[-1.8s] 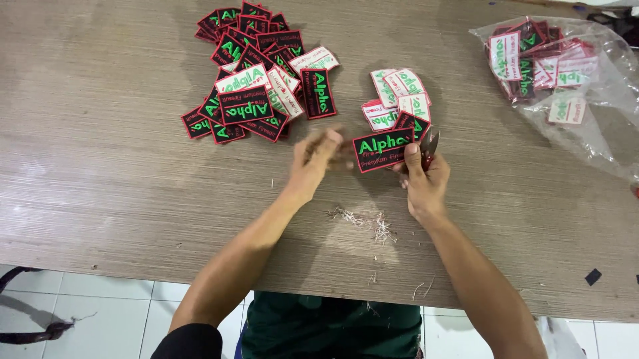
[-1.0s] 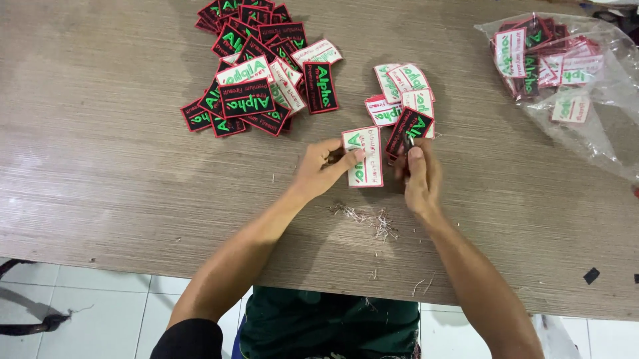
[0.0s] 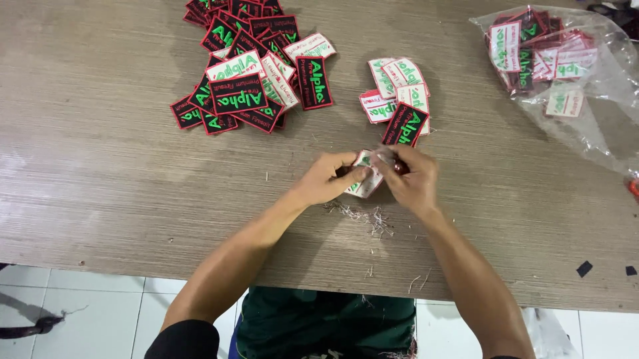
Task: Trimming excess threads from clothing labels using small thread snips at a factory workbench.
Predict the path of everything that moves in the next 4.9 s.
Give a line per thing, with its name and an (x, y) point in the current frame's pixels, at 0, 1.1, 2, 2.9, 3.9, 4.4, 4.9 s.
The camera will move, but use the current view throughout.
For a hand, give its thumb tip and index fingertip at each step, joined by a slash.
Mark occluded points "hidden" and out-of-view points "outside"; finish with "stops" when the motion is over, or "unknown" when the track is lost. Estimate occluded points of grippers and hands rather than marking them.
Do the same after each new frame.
black and red Alpha label with white back: (365, 174) (364, 147) (365, 141) (372, 152) (370, 149) (377, 159) (373, 160)
red-handled thread snips: (393, 163) (389, 151) (387, 167) (381, 168) (396, 151) (414, 150) (391, 163)
left hand: (369, 169)/(358, 182) (359, 158)/(362, 155) (358, 152)/(362, 143) (360, 168)/(366, 159) (363, 162)/(368, 149) (365, 171)/(374, 157) (361, 172)/(368, 153)
right hand: (370, 156)/(382, 150) (378, 156)/(392, 146) (380, 167)/(391, 162) (374, 159)/(368, 147) (383, 147)/(394, 152) (397, 137)/(396, 131) (374, 165)/(392, 160)

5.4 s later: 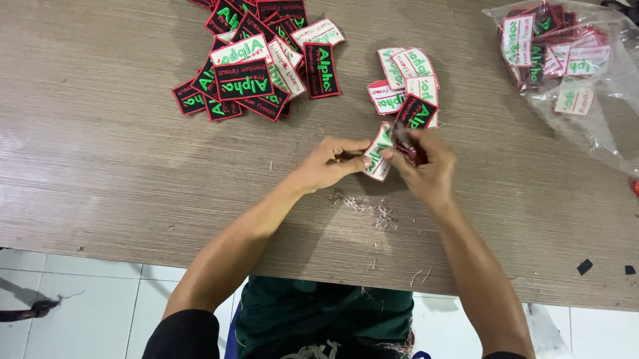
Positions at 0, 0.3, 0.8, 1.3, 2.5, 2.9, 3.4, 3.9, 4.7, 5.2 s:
black and red Alpha label with white back: (380, 152) (380, 145) (372, 135) (367, 122) (353, 133) (349, 134) (342, 128) (347, 133) stops
red-handled thread snips: (409, 146) (456, 128) (385, 166) (428, 157) (403, 138) (398, 147) (402, 141) (401, 141) (394, 156) (406, 147)
left hand: (368, 166)/(374, 144) (370, 160)/(370, 131) (369, 150)/(370, 129) (363, 135)/(361, 121) (372, 150)/(361, 136) (365, 143)/(357, 151) (363, 136)/(357, 128) (367, 141)/(363, 131) (372, 135)/(362, 133) (370, 135)/(363, 133)
right hand: (384, 151)/(404, 137) (436, 122)/(425, 124) (384, 149)/(380, 146) (435, 159)/(409, 164) (381, 144)/(385, 144) (376, 154)/(378, 151) (393, 142)/(407, 136) (391, 143)/(403, 139) (382, 154)/(400, 152) (396, 147)/(399, 148)

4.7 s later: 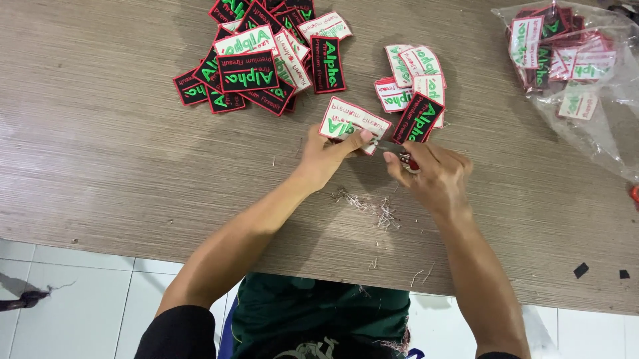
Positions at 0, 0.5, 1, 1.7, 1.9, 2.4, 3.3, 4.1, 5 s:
black and red Alpha label with white back: (354, 125) (357, 126) (359, 131) (368, 137) (372, 142) (379, 139) (369, 146) (367, 146) (375, 153)
red-handled thread snips: (400, 155) (412, 146) (441, 134) (435, 133) (427, 136) (407, 143) (394, 136) (405, 141) (421, 137)
left hand: (379, 132)/(369, 131) (377, 133)/(369, 130) (374, 137)/(369, 133) (380, 152)/(372, 145) (380, 153)/(377, 144) (370, 142)/(366, 147) (371, 135)/(372, 132) (372, 132)/(369, 138) (369, 138)/(370, 116)
right hand: (389, 152)/(407, 151) (402, 146)/(405, 147) (431, 125)/(408, 146) (422, 125)/(401, 119) (413, 139)/(388, 129) (389, 130)/(385, 139) (385, 137)/(400, 134) (389, 135)/(396, 141) (393, 132)/(409, 132)

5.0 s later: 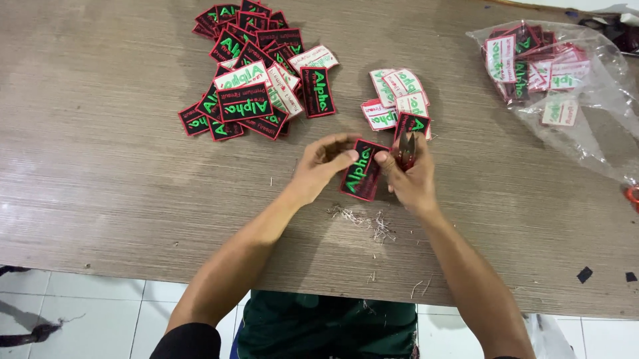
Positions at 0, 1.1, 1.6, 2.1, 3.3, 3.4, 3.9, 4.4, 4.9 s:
red-handled thread snips: (406, 152) (382, 164) (407, 159) (388, 159) (390, 159) (390, 156) (377, 157) stops
left hand: (357, 155)/(357, 136) (355, 156)/(350, 122) (358, 159)/(359, 136) (354, 153)/(354, 138) (352, 147)/(349, 125) (347, 143)/(344, 127) (351, 146)/(344, 141) (352, 148)/(345, 143) (350, 144)/(344, 125)
right hand: (380, 149)/(395, 148) (370, 161)/(386, 160) (384, 154)/(385, 159) (380, 158)/(393, 158) (378, 154)/(389, 157) (381, 155)/(391, 158) (368, 159)/(384, 156) (367, 157)/(382, 157) (368, 160)/(378, 158)

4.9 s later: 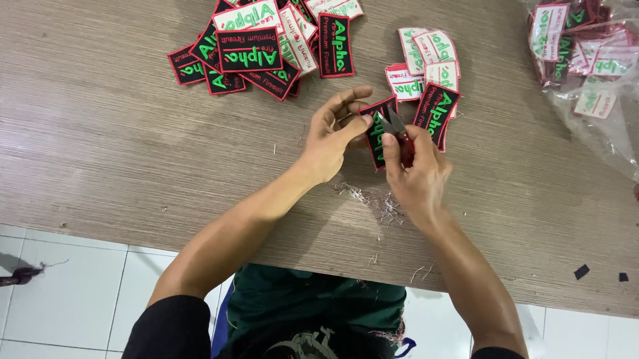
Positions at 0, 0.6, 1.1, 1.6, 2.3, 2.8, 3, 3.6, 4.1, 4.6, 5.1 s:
black and red Alpha label with white back: (382, 133) (383, 132) (387, 131) (389, 142) (385, 140) (385, 140) (387, 153) (379, 147) (383, 146) (389, 157) (382, 155)
red-handled thread snips: (399, 135) (399, 135) (402, 138) (406, 137) (407, 137) (410, 135) (409, 136) (405, 137) (427, 131) (429, 144) (434, 130)
left hand: (371, 115)/(367, 91) (374, 116)/(372, 97) (379, 118)/(378, 98) (378, 124)/(374, 94) (375, 122)/(372, 97) (376, 121)/(378, 100) (383, 134)/(384, 116) (377, 126)/(377, 99) (380, 124)/(379, 94) (386, 136)/(390, 111) (382, 133)/(386, 111)
right hand: (389, 136)/(400, 135) (390, 134)/(404, 133) (390, 136)/(402, 135) (399, 137)/(409, 139) (401, 134)/(412, 142) (402, 135)/(415, 140) (423, 127)/(412, 139) (397, 137)/(411, 145) (407, 134)/(422, 138) (391, 137)/(414, 120) (404, 130)/(408, 131)

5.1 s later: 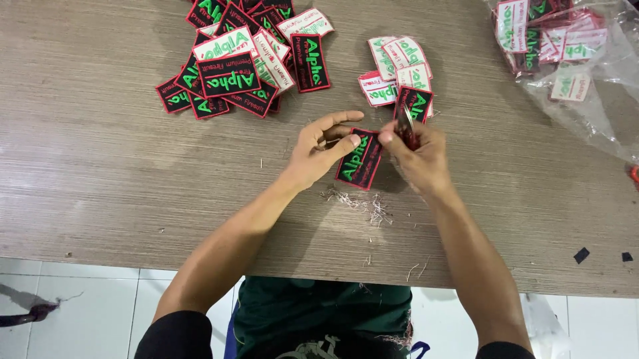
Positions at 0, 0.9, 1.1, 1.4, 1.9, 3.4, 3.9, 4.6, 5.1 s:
black and red Alpha label with white back: (360, 159) (344, 149) (345, 150) (347, 153) (353, 153) (367, 124) (387, 115) (368, 106) (373, 117)
red-handled thread snips: (407, 130) (387, 139) (391, 139) (400, 138) (406, 136) (402, 137) (447, 120) (388, 144) (438, 123)
left hand: (357, 138)/(359, 117) (354, 134)/(354, 112) (357, 136)/(355, 110) (359, 141)/(356, 112) (342, 122)/(350, 120) (359, 132)/(358, 104) (367, 162)/(365, 132) (350, 129)/(353, 119) (353, 133)/(357, 123)
right hand: (379, 133)/(383, 134) (375, 136)/(390, 134) (377, 138)/(393, 135) (386, 136)/(391, 133) (377, 134)/(380, 140) (388, 136)/(397, 133) (402, 115)/(426, 127) (374, 140)/(391, 136) (401, 129)/(428, 123)

